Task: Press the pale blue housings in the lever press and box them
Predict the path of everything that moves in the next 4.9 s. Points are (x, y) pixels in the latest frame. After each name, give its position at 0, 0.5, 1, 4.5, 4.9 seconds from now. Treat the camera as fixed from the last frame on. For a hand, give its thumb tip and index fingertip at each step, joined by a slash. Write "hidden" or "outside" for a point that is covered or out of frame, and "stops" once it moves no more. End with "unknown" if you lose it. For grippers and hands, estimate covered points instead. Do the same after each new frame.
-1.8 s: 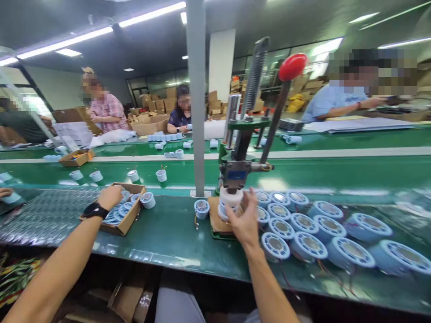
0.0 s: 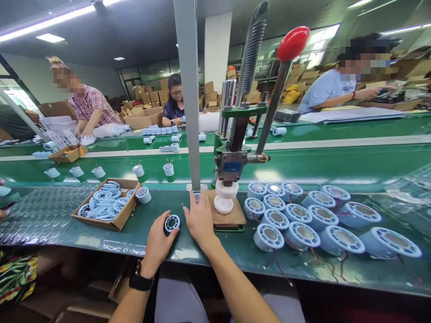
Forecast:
press lever with red knob: (275, 99) (275, 99) (275, 99) (272, 101) (270, 113)
pale blue housing: (197, 197) (202, 243) (200, 243) (225, 204) (230, 199)
pale blue slotted ring: (172, 223) (201, 239) (199, 238) hidden hidden
left hand: (174, 228)/(170, 213) (199, 251)/(200, 220) (197, 251)/(197, 220) (104, 205)/(115, 201) (163, 223)/(164, 220)
right hand: (189, 209)/(189, 195) (198, 248)/(200, 222) (196, 247)/(205, 218) (278, 94)/(289, 58) (218, 194)/(237, 180)

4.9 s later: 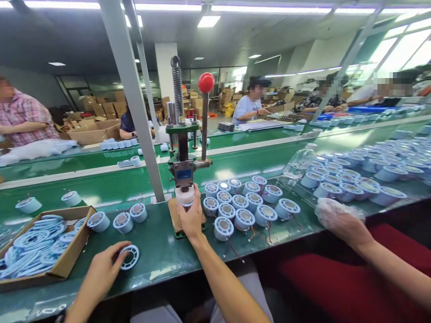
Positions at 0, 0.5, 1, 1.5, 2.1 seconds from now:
pale blue housing: (138, 213) (138, 213) (138, 213) (157, 245) (151, 257)
pale blue slotted ring: (128, 257) (131, 252) (129, 252) (130, 254) (148, 253)
left hand: (124, 248)/(126, 244) (129, 257)/(133, 243) (129, 261)/(133, 241) (132, 262)/(129, 240) (149, 260)/(148, 233)

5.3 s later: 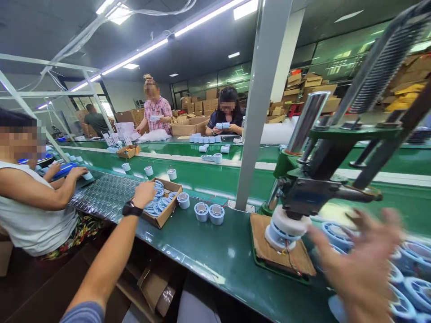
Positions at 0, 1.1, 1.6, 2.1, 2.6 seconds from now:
pale blue housing: (216, 214) (216, 214) (216, 214) (226, 253) (229, 257)
pale blue slotted ring: hidden (203, 236) (203, 238) (202, 237) (228, 252)
left hand: (160, 189)/(162, 189) (201, 244)/(208, 229) (202, 245)/(207, 230) (206, 247)/(205, 226) (226, 260)/(230, 234)

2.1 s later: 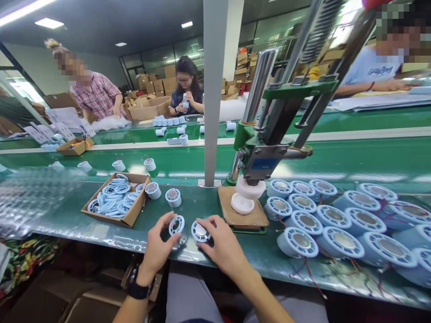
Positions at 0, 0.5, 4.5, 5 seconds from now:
pale blue housing: (201, 231) (203, 235) (409, 170) (341, 183)
pale blue slotted ring: (176, 225) (202, 231) hidden hidden
left hand: (182, 234)/(178, 214) (201, 240)/(202, 214) (188, 223)/(192, 216) (192, 240)/(194, 219)
right hand: (204, 240)/(196, 221) (204, 239)/(209, 213) (382, 170)/(408, 155) (325, 172)/(330, 173)

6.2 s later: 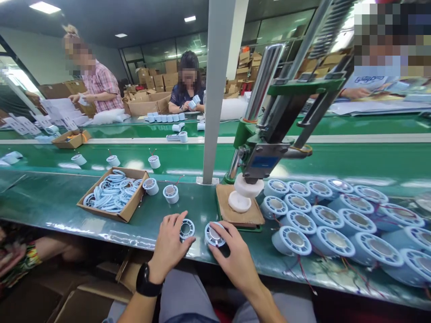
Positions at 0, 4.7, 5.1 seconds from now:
left hand: (189, 237)/(187, 211) (181, 229)/(179, 210) (177, 225)/(174, 209)

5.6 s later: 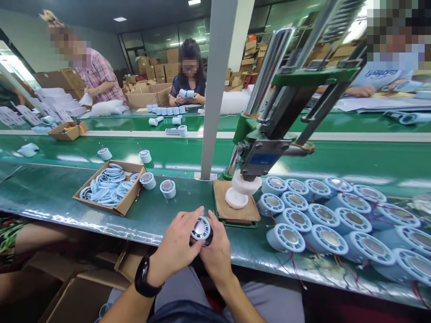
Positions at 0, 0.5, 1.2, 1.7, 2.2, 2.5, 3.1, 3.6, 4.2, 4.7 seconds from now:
press lever with red knob: (335, 90) (335, 90) (341, 70) (388, 81) outside (341, 71) (320, 83) (372, 45) stops
pale blue housing: (201, 231) (199, 231) (239, 197) (238, 196) (238, 196) (238, 196) (238, 196) (237, 194) (254, 225) hidden
pale blue housing: (145, 156) (145, 156) (145, 156) (145, 156) (165, 159) (192, 160) (193, 164) (189, 196) stops
left hand: (199, 237)/(206, 208) (199, 241)/(201, 214) (246, 199)/(247, 180) (183, 160)/(185, 154) (170, 155)/(168, 151) (183, 167)/(186, 156) (192, 169)/(194, 162) (135, 169)/(136, 165) (122, 166)/(124, 169) (176, 220)/(173, 218)
right hand: (197, 231)/(207, 211) (201, 235)/(198, 217) outside unknown

